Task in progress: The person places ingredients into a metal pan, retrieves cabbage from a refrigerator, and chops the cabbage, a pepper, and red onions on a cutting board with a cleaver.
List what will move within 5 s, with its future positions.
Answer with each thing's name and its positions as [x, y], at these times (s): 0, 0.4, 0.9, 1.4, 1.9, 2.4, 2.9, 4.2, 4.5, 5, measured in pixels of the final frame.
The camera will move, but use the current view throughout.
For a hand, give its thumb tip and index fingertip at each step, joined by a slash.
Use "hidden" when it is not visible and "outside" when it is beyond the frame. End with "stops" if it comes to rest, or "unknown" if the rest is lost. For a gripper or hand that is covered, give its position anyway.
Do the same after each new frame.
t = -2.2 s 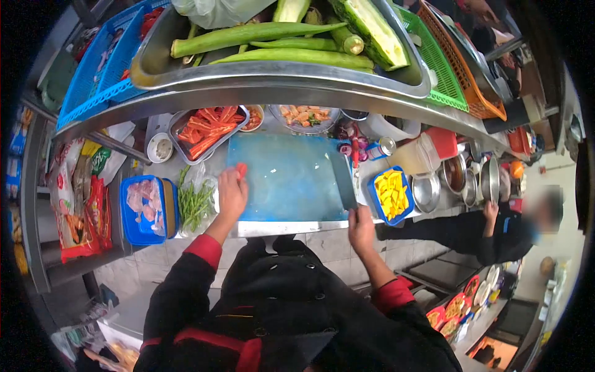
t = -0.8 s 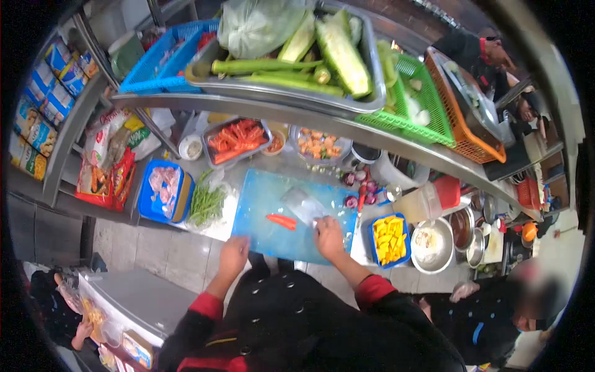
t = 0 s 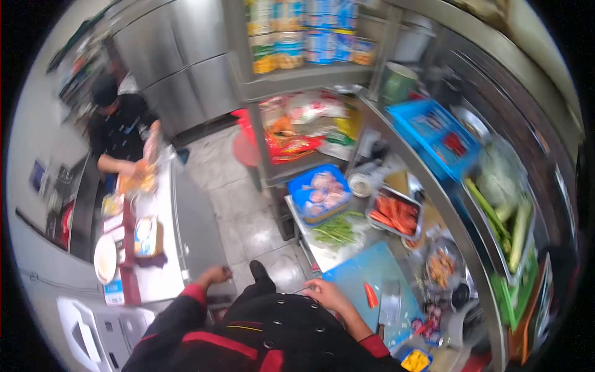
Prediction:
stainless steel fridge door: [169, 104] [169, 104] [169, 104] [169, 104] [169, 104] [170, 95] [155, 100] [154, 120] [155, 123] [152, 114]
left hand: [231, 271]/[229, 272] [205, 213]/[206, 212] [175, 184]/[170, 187] [179, 189]/[167, 184] [173, 130]/[173, 133] [165, 110]/[163, 112] [161, 89]/[156, 95] [148, 107]/[140, 108] stops
right hand: [306, 291]/[305, 283] [257, 243]/[250, 237] [252, 221]/[254, 216] [217, 170]/[218, 170] [199, 126]/[199, 126] [186, 83]/[189, 79] [189, 93]/[188, 94] [182, 81]/[183, 80] stops

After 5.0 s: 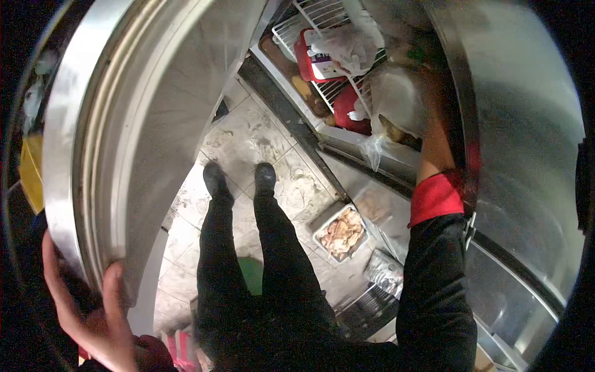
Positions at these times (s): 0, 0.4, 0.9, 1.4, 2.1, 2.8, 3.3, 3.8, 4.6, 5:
stainless steel fridge door: [153, 130] [172, 167] [290, 222] [290, 222] [290, 222] [419, 196] [438, 272] hidden hidden hidden
yellow lemon pieces: hidden [416, 122] [304, 275] hidden hidden [361, 297] [372, 304] [393, 307] [412, 292] [431, 280]
glass fridge door: [446, 301] [446, 301] [446, 301] [446, 301] [446, 301] [446, 301] [446, 301] [461, 306] [406, 345] [404, 336]
left hand: [96, 262]/[48, 230] [189, 366]/[155, 364] [304, 233]/[293, 231] [242, 246]/[238, 250] [304, 276]/[305, 265] [323, 288]/[329, 255] [383, 300]/[376, 293] [394, 310]/[390, 302] [415, 291]/[411, 291] [437, 282]/[434, 279]
right hand: [433, 66]/[437, 66] [443, 126]/[431, 115] [292, 292]/[302, 278] [297, 298]/[301, 294] [310, 266]/[296, 261] [372, 287]/[362, 281] [457, 320]/[457, 321] [474, 320]/[474, 325] [385, 353]/[382, 355] [374, 357]/[369, 357]

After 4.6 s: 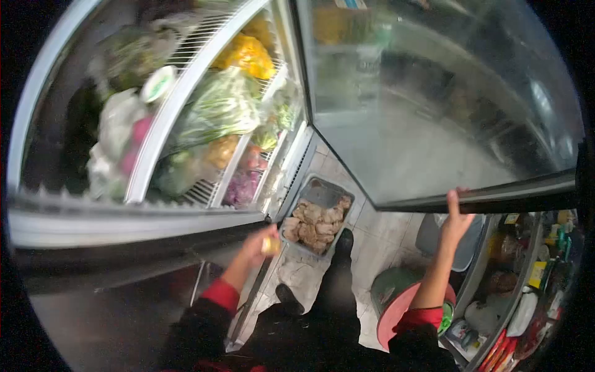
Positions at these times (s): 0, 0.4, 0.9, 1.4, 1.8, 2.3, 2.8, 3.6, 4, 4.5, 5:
yellow lemon pieces: [269, 245] [285, 97] [289, 102] hidden hidden hidden hidden hidden [305, 266] [303, 272] [310, 265]
glass fridge door: [432, 107] [415, 83] [409, 44] [440, 33] stops
napa cabbage head: hidden hidden hidden [356, 141] [337, 152] [315, 185] [342, 185] [305, 230] [316, 203] [317, 225] [320, 220]
bunch of cabbage leaves: hidden hidden hidden hidden hidden hidden [307, 200] [274, 238] [271, 232] [280, 227] [287, 223]
left hand: [272, 224]/[275, 233] [280, 81]/[282, 88] [282, 87]/[287, 93] [351, 172]/[341, 167] [333, 180]/[322, 173] [323, 215]/[303, 195] [325, 225]/[319, 213] [329, 248]/[324, 224] [307, 246]/[307, 233] [311, 248]/[315, 231] [315, 242]/[315, 223]
right hand: [450, 192]/[461, 186] [479, 158]/[485, 154] [473, 143]/[485, 139] [355, 162]/[347, 157] [346, 176]/[321, 168] [331, 216]/[305, 197] [349, 202]/[334, 182] [316, 236]/[316, 215] [321, 209]/[322, 193] [335, 208]/[315, 206] [317, 231]/[319, 209]

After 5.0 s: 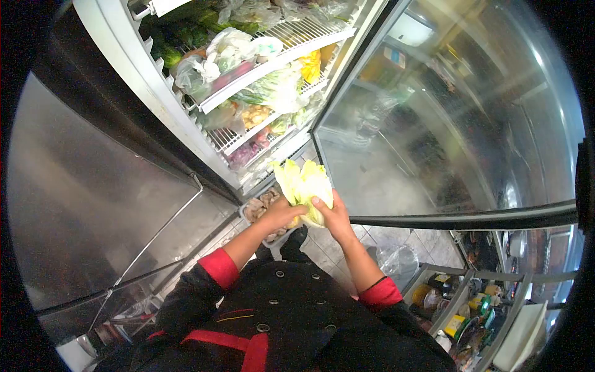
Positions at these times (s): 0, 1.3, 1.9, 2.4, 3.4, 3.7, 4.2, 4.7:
yellow lemon pieces: [294, 222] hidden [252, 225] [267, 217] [275, 227] [275, 222] [273, 226] [270, 230]
napa cabbage head: [316, 193] [288, 187] [309, 176] [293, 193] [296, 198] [294, 193] [291, 190] [298, 189]
bunch of cabbage leaves: [291, 186] [264, 181] [249, 187] [260, 179] [269, 188] [266, 186] [263, 185] [265, 190]
left hand: [306, 206]/[309, 194] [291, 203]/[290, 188] [266, 205]/[270, 196] [284, 199]/[286, 187] [287, 213]/[292, 202] [288, 206]/[289, 192] [286, 202]/[285, 190] [284, 210]/[287, 201]
right hand: [315, 196]/[318, 185] [290, 195]/[296, 179] [321, 167]/[302, 161] [303, 184]/[297, 179] [309, 190]/[294, 183] [298, 193]/[299, 182] [285, 200]/[296, 177] [309, 184]/[292, 182]

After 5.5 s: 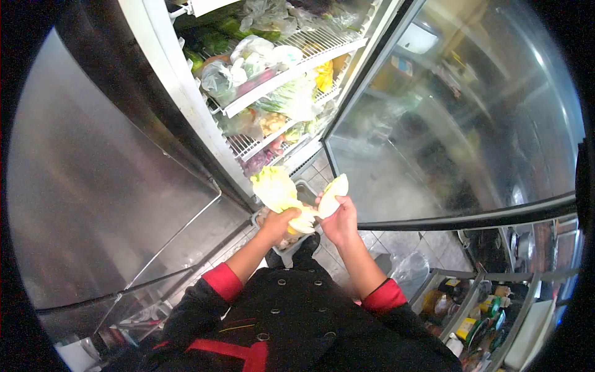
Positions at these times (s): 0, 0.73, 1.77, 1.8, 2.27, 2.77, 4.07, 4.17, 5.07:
yellow lemon pieces: [292, 230] hidden [298, 230] [299, 230] [307, 211] [309, 208] hidden hidden [265, 338]
glass fridge door: [451, 126] [451, 126] [451, 126] [451, 126] [451, 126] [482, 137] [339, 321] stops
napa cabbage head: [333, 196] [319, 193] [332, 176] [333, 164] hidden hidden hidden hidden hidden
bunch of cabbage leaves: [278, 193] [291, 187] [282, 200] [283, 199] [294, 182] [318, 177] hidden hidden [298, 335]
left hand: [298, 211]/[301, 203] [314, 206]/[312, 191] [300, 208]/[296, 204] [301, 208]/[297, 203] [311, 190]/[310, 190] [325, 194]/[326, 191] unknown
right hand: [337, 196]/[328, 188] [319, 189]/[315, 185] [327, 176]/[327, 175] [329, 164]/[329, 163] [324, 163]/[326, 160] [419, 243]/[413, 241] unknown

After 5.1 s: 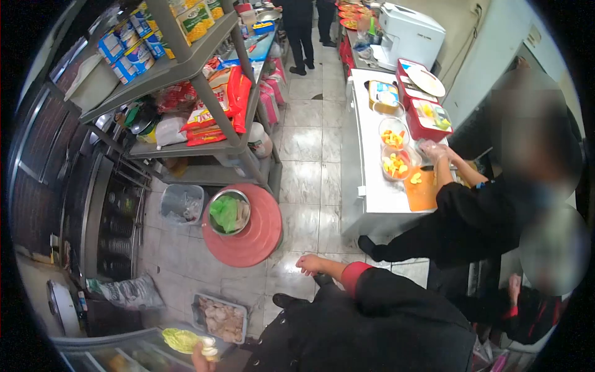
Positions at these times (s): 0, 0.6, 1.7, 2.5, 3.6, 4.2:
yellow lemon pieces: [211, 357] [241, 359] [257, 352] [245, 331] [257, 341] [256, 341]
bunch of cabbage leaves: [186, 341] [213, 354] [225, 345] [218, 313] [228, 328] [227, 328]
left hand: [197, 340]/[201, 340] [220, 350]/[224, 345] [241, 343]/[242, 334] [235, 315]/[241, 307] [243, 328]/[247, 320] [242, 327]/[245, 319]
right hand: [296, 263]/[296, 264] [298, 248]/[299, 249] [300, 268]/[295, 263] [334, 257]/[334, 257] [393, 294]/[398, 298] [398, 310]/[399, 317]

